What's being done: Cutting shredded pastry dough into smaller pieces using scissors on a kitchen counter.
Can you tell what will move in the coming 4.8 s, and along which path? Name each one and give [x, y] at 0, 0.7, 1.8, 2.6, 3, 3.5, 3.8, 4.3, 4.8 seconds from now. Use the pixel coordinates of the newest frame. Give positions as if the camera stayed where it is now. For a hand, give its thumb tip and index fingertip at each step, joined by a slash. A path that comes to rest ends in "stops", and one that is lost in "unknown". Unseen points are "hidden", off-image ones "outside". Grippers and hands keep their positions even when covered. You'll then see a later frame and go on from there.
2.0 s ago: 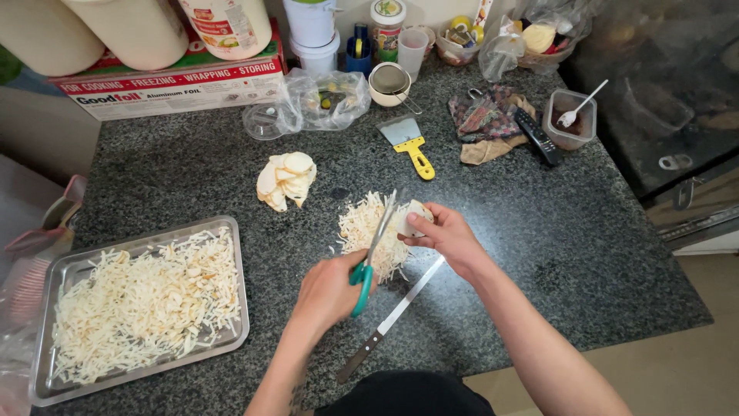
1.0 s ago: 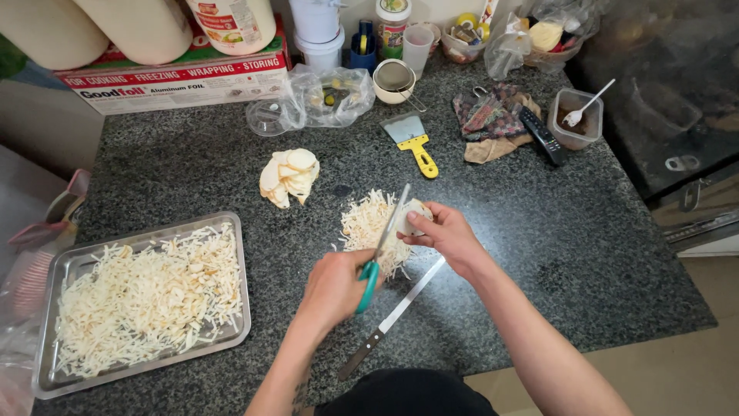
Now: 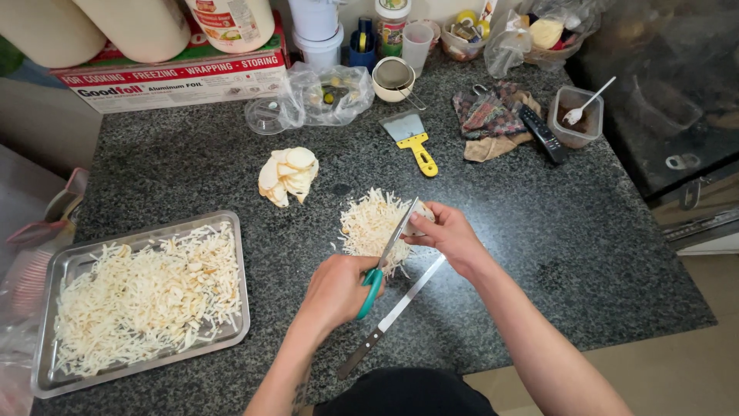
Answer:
teal-handled scissors: [382, 259] [382, 257] [378, 256] [382, 259] [371, 249] [379, 257] [382, 259] [373, 253] [381, 257]
left hand: [383, 286]/[373, 288] [384, 284]/[382, 266] [381, 282]/[378, 262] [383, 289]/[378, 288] [375, 276]/[377, 261] [382, 285]/[381, 268] [382, 288]/[376, 286] [378, 280]/[377, 259] [385, 285]/[383, 267]

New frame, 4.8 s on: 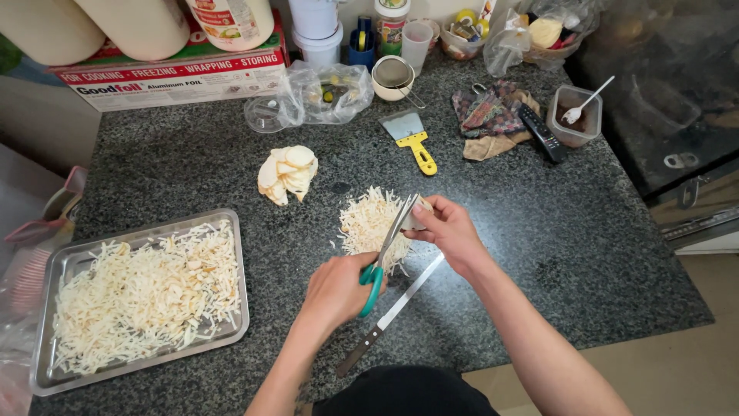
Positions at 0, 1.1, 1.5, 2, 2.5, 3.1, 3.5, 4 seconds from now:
left hand: [385, 282]/[383, 265] [381, 285]/[375, 288] [376, 276]/[377, 265] [385, 281]/[381, 270] [387, 285]/[379, 285] [382, 281]/[379, 259] [386, 283]/[384, 271] [384, 282]/[379, 285]

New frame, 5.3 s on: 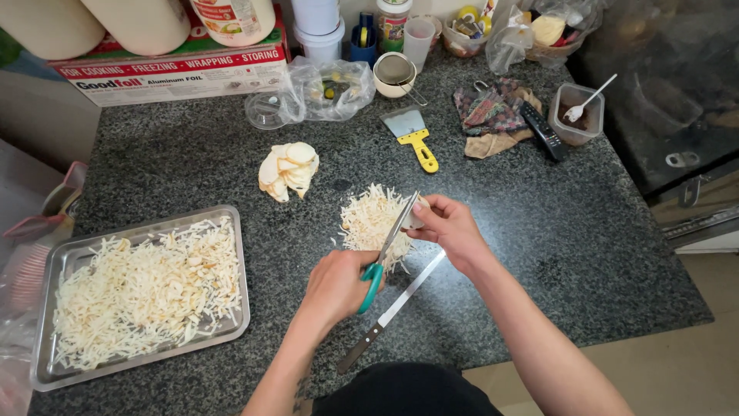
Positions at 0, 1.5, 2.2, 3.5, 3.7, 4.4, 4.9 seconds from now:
folded piece of pastry dough: [416, 213] [417, 213] [429, 206] [414, 202] stops
left hand: [383, 282]/[381, 277] [383, 283]/[375, 284] [375, 279]/[372, 266] [376, 270]/[377, 245] [380, 270]/[378, 250] [384, 273]/[380, 255] [386, 276]/[380, 270]
right hand: [415, 205]/[413, 207] [413, 209]/[412, 210] [427, 205]/[429, 203] [413, 205]/[413, 203] [409, 207]/[409, 206] stops

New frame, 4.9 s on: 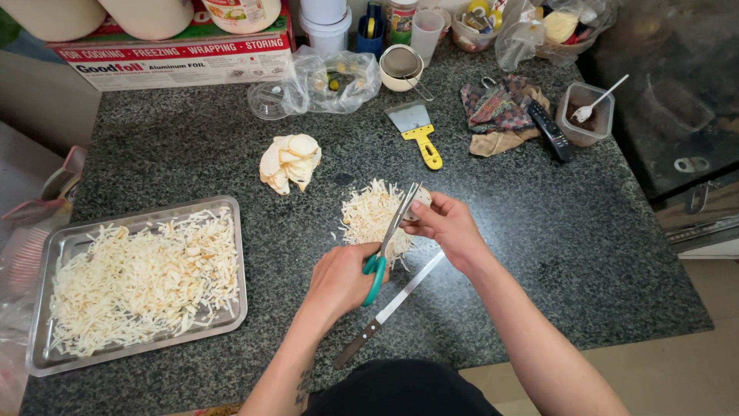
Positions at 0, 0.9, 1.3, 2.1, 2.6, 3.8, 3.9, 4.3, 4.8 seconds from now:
left hand: [388, 273]/[382, 266] [381, 270]/[377, 249] [388, 275]/[386, 252] [388, 276]/[382, 276] [382, 271]/[378, 251] [380, 269]/[378, 252] [382, 273]/[382, 255] [384, 274]/[377, 275] [377, 266]/[381, 261]

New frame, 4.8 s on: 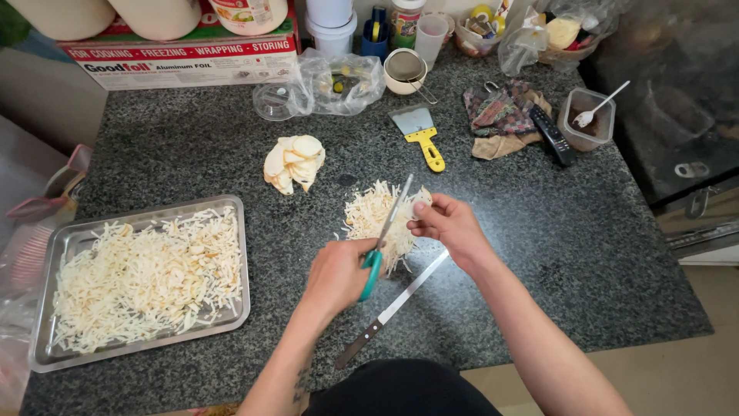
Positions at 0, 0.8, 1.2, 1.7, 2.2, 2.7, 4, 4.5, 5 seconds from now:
left hand: [380, 266]/[383, 261] [387, 276]/[383, 270] [389, 273]/[384, 275] [388, 275]/[386, 262] [390, 278]/[381, 279] [387, 274]/[384, 257] [379, 271]/[374, 270] [388, 275]/[386, 267] [385, 275]/[383, 268]

